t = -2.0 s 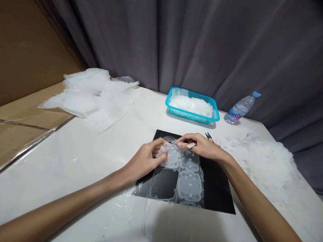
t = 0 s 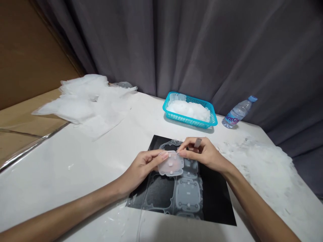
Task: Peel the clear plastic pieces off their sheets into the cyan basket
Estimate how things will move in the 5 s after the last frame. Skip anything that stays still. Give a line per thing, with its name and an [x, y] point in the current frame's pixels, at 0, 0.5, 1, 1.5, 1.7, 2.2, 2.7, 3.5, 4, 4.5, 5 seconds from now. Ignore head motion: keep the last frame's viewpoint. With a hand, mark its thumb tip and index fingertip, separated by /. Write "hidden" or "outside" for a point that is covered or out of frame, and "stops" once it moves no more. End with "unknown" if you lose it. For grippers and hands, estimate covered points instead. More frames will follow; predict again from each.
white craft knife: [197, 143] [197, 139] [190, 147] [188, 146] [187, 149] [187, 150] [192, 156] [185, 165] [186, 166] [183, 172] [178, 175]
clear plastic piece: [171, 163] [170, 162] [169, 159] [174, 156] [173, 158] [173, 156] [173, 160] [168, 164] [164, 162] [159, 159] [158, 161]
left hand: [169, 155]/[174, 161] [169, 151]/[175, 157] [167, 148]/[174, 150] [169, 150]/[178, 151] [172, 157]/[178, 153] [172, 158]/[172, 149] [169, 158]/[170, 153] [168, 162]/[166, 164] [167, 163]/[167, 162] [167, 158]/[159, 165] [165, 162]/[168, 161]
right hand: [179, 154]/[179, 154] [183, 142]/[177, 146] [179, 149]/[176, 149] [184, 148]/[181, 148] [184, 148]/[180, 148] [184, 149]/[182, 150] [188, 159]/[189, 159] [176, 160]/[178, 162] [175, 160]/[177, 164] [175, 164]/[172, 164] [175, 165]/[170, 165]

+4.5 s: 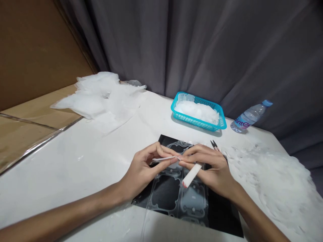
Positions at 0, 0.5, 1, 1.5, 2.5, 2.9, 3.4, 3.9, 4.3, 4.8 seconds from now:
white craft knife: [192, 175] [185, 178] [183, 185] [180, 189] [195, 162] stops
pink thread snips: [216, 147] [216, 147] [216, 147] [216, 147] [218, 152] [229, 146] [205, 170] [198, 178] stops
clear plastic piece: [167, 159] [165, 161] [163, 162] [167, 163] [168, 174] [173, 178] [175, 181] stops
left hand: [175, 159]/[166, 165] [172, 163]/[175, 161] [176, 159]/[175, 157] [176, 165]/[181, 167] [182, 176]/[177, 181] [187, 184]/[182, 188] [186, 180]/[184, 191] [182, 180]/[185, 187] [181, 179]/[189, 184] [178, 181]/[189, 184]
right hand: [183, 165]/[180, 165] [182, 167]/[177, 166] [182, 166]/[179, 167] [180, 170]/[177, 172] [215, 151]/[218, 149] [233, 150]/[228, 150] [207, 174]/[196, 168] [200, 185]/[191, 174] stops

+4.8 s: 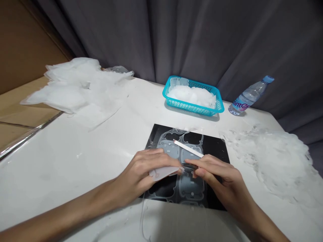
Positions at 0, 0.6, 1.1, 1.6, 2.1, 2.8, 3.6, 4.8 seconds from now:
pink thread snips: [192, 167] [190, 169] [190, 169] [189, 170] [188, 170] [189, 169] [219, 140] [214, 137]
clear plastic piece: [166, 173] [166, 173] [165, 173] [163, 176] [163, 178] [164, 178] [168, 156] [168, 152]
left hand: [172, 171]/[183, 173] [172, 171]/[182, 173] [173, 171]/[183, 172] [171, 174]/[181, 170] [169, 174]/[182, 169] [170, 174]/[182, 171] [168, 142]/[185, 149] [149, 124]/[180, 138]
right hand: [197, 171]/[185, 163] [196, 175]/[185, 165] [196, 175]/[185, 165] [194, 175]/[182, 163] [193, 176]/[182, 163] [193, 174]/[181, 164] [217, 139]/[215, 135] [209, 147]/[205, 137]

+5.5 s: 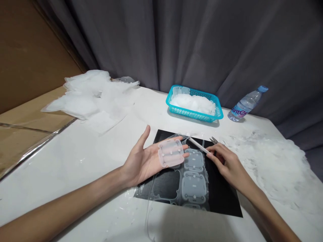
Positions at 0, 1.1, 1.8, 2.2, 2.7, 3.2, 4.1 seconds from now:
white craft knife: [199, 147] [224, 171] [201, 184] [193, 186] [190, 182] [195, 195] [191, 201]
clear plastic piece: [171, 153] [177, 88] [173, 93] stops
left hand: [151, 126]/[181, 140] [190, 86]/[185, 82] [162, 192]/[174, 172] [165, 192]/[173, 172] [166, 189]/[172, 172] [166, 187]/[171, 173] [165, 185]/[171, 173]
right hand: [208, 153]/[205, 153] [200, 153]/[197, 149] [181, 174]/[178, 176] [179, 177]/[174, 174] [178, 175]/[174, 173] [181, 172]/[175, 173] [178, 176]/[173, 172]

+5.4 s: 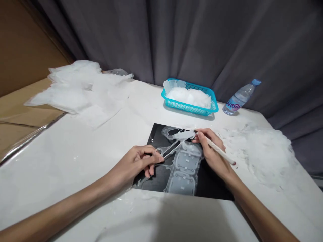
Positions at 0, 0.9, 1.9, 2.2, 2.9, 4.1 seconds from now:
white craft knife: [218, 149] [209, 178] [199, 145] [196, 149] [196, 158] [199, 149]
clear plastic piece: [184, 136] [166, 146] [165, 146] [162, 146] [162, 141] [162, 145]
left hand: [167, 157]/[163, 165] [170, 142]/[172, 144] [169, 138]/[170, 141] [165, 139]/[165, 141] [172, 141]/[171, 138] [170, 145]/[171, 146]
right hand: [201, 132]/[196, 132] [189, 155]/[180, 150] [182, 129]/[175, 130] [172, 149]/[172, 146] [176, 145]/[173, 138] [175, 143]/[169, 137]

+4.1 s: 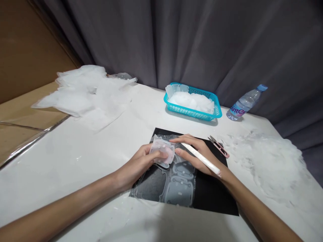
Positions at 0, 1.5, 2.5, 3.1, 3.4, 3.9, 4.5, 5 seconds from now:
white craft knife: [201, 159] [196, 167] [201, 164] [189, 158] [197, 153] [208, 162] [205, 150] [214, 164]
clear plastic piece: [163, 152] [163, 155] [168, 170] [174, 180] [168, 162] [166, 160] [169, 167] [171, 162]
clear molded plastic sheet: [175, 173] [178, 176] [181, 179] [183, 173] [183, 172] [182, 176] [184, 170] [184, 176]
left hand: [171, 153]/[172, 153] [174, 152]/[171, 153] [174, 158]/[167, 162] [165, 181]/[178, 187] [169, 158]/[165, 161] [174, 156]/[172, 159] [171, 160]/[169, 162] [171, 152]/[179, 155]
right hand: [176, 151]/[170, 144] [180, 151]/[179, 150] [171, 154]/[174, 158] [177, 143]/[179, 148] [182, 136]/[185, 141] [175, 155]/[178, 161] [191, 135]/[193, 141] [192, 146]/[188, 145]

